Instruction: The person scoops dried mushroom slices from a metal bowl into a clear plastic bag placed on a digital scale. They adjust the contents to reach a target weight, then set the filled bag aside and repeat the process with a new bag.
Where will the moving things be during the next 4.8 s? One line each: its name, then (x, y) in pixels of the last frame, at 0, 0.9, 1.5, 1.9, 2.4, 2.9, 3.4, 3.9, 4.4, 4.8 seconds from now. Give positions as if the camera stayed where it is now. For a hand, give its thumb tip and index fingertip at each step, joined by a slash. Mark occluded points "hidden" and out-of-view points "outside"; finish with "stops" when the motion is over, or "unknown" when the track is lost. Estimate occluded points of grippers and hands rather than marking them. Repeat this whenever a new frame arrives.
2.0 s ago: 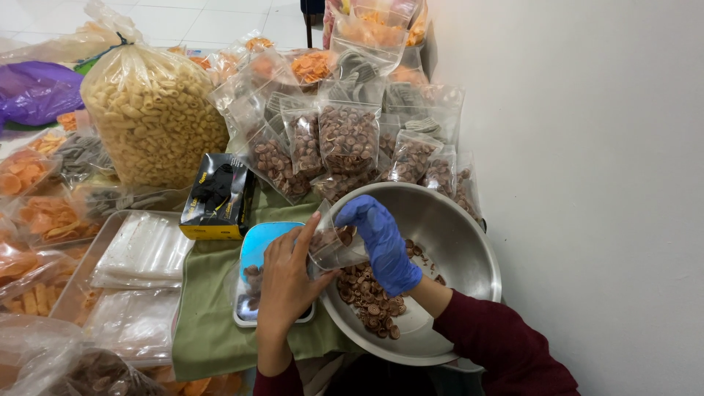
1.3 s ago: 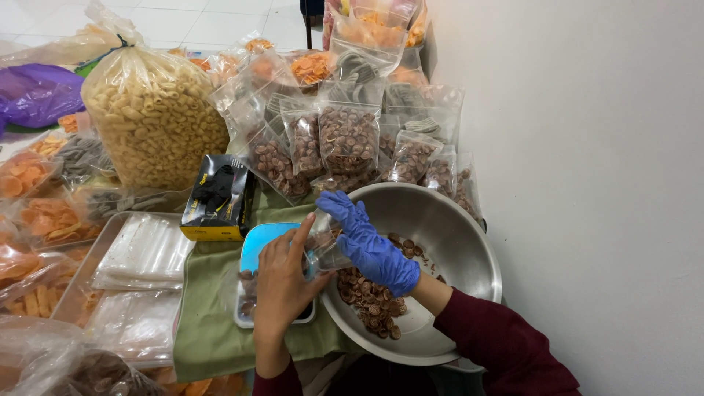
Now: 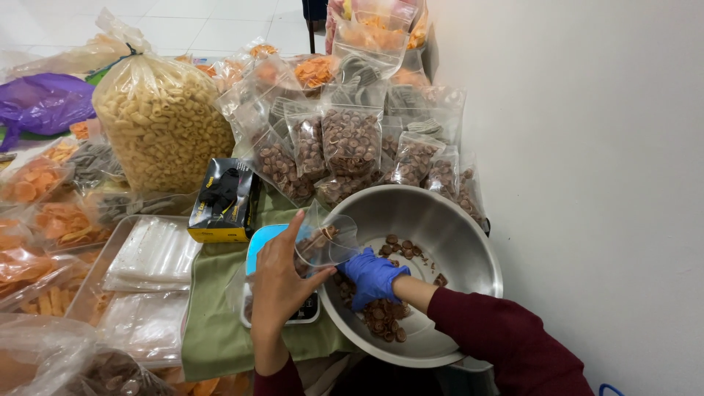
clear plastic zip bag: (313, 251) (314, 251) (315, 249) (316, 249) (315, 250) (306, 250) (258, 249) (293, 247) stops
handful of dried mushroom slices: hidden hidden (361, 219) (363, 216) (335, 233) (324, 230) hidden hidden hidden hidden
left hand: (333, 270)/(301, 213) (333, 272)/(303, 217) (335, 273)/(306, 216) (337, 271)/(309, 216) (336, 272)/(308, 217) (329, 268)/(292, 215) (290, 257)/(212, 221) (324, 263)/(268, 214) (325, 270)/(237, 214) (322, 266)/(236, 216)
right hand: (352, 310)/(344, 279) (340, 259)/(329, 257) (363, 200)/(357, 207) (379, 195)/(365, 200) (357, 215)/(339, 216) (347, 227)/(325, 214) (344, 226)/(325, 214) (310, 269)/(298, 226) (311, 265)/(298, 237) (374, 267)/(371, 246)

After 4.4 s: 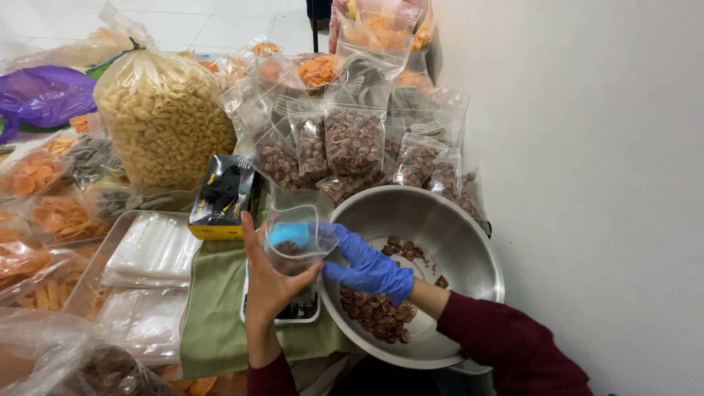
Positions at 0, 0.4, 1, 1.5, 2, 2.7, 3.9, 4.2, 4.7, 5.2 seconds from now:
clear plastic zip bag: (297, 244) (294, 243) (300, 239) (300, 237) (299, 239) (300, 237) (295, 235) (298, 237) (295, 239) (325, 242)
handful of dried mushroom slices: hidden hidden hidden hidden hidden hidden (349, 250) (363, 256) (374, 221) (388, 205)
left hand: (326, 270)/(240, 212) (324, 267)/(239, 214) (323, 265)/(246, 212) (321, 262)/(252, 211) (321, 264)/(253, 213) (321, 263)/(251, 213) (317, 260)/(246, 212) (318, 260)/(247, 214) (309, 264)/(242, 216) (333, 272)/(297, 212)
right hand: (314, 265)/(301, 237) (375, 268)/(372, 247) (345, 299)/(340, 265) (369, 338)/(368, 333) (410, 258)/(409, 262) (344, 285)/(357, 230) (345, 258)/(338, 251) (356, 245)/(351, 238) (387, 191)/(371, 200) (406, 187)/(391, 185)

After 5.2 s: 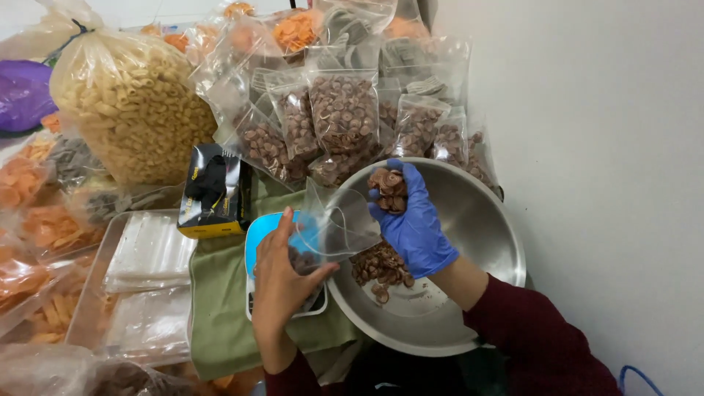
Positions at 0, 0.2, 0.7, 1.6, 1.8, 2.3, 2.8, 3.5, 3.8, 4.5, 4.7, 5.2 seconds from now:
handful of dried mushroom slices: (388, 189) (389, 183) (375, 197) (377, 212) (374, 215) (367, 220) (362, 230) (364, 237) hidden hidden hidden hidden
left hand: (335, 267)/(287, 208) (337, 266)/(290, 207) (341, 265)/(300, 208) (342, 268)/(298, 212) (342, 268)/(297, 213) (342, 270)/(297, 215) (344, 268)/(297, 214) (342, 268)/(296, 212) (339, 267)/(295, 209) (332, 262)/(284, 206) (332, 261)/(281, 206) (324, 271)/(266, 215)
right hand: (407, 167)/(390, 165) (410, 163)/(393, 156) (369, 190)/(363, 178) (361, 201)/(355, 202) (356, 200)/(352, 207) (354, 206)/(354, 213) (357, 204)/(352, 215) (358, 210)/(349, 217) (366, 216)/(354, 221) (407, 167)/(384, 178) stops

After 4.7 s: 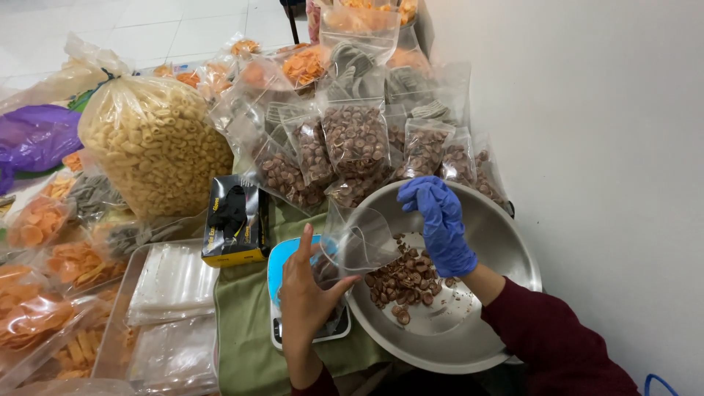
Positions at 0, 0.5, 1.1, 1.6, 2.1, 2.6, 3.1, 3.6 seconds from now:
clear plastic zip bag: (342, 251) (338, 262) (336, 260) (332, 243) (333, 236) (334, 229) (346, 205) (349, 202)
left hand: (356, 280)/(307, 229) (350, 290)/(295, 238) (347, 289)/(290, 231) (338, 275)/(291, 214) (338, 262)/(307, 206) (346, 259)/(318, 204) (348, 226)/(349, 173) (350, 226)/(349, 171)
right hand: (422, 188)/(402, 198) (424, 185)/(403, 195) (404, 199)/(396, 210) (401, 198)/(396, 200) (381, 218)/(376, 218) (387, 235)/(375, 232) (384, 240)/(361, 224) (376, 286)/(362, 272)

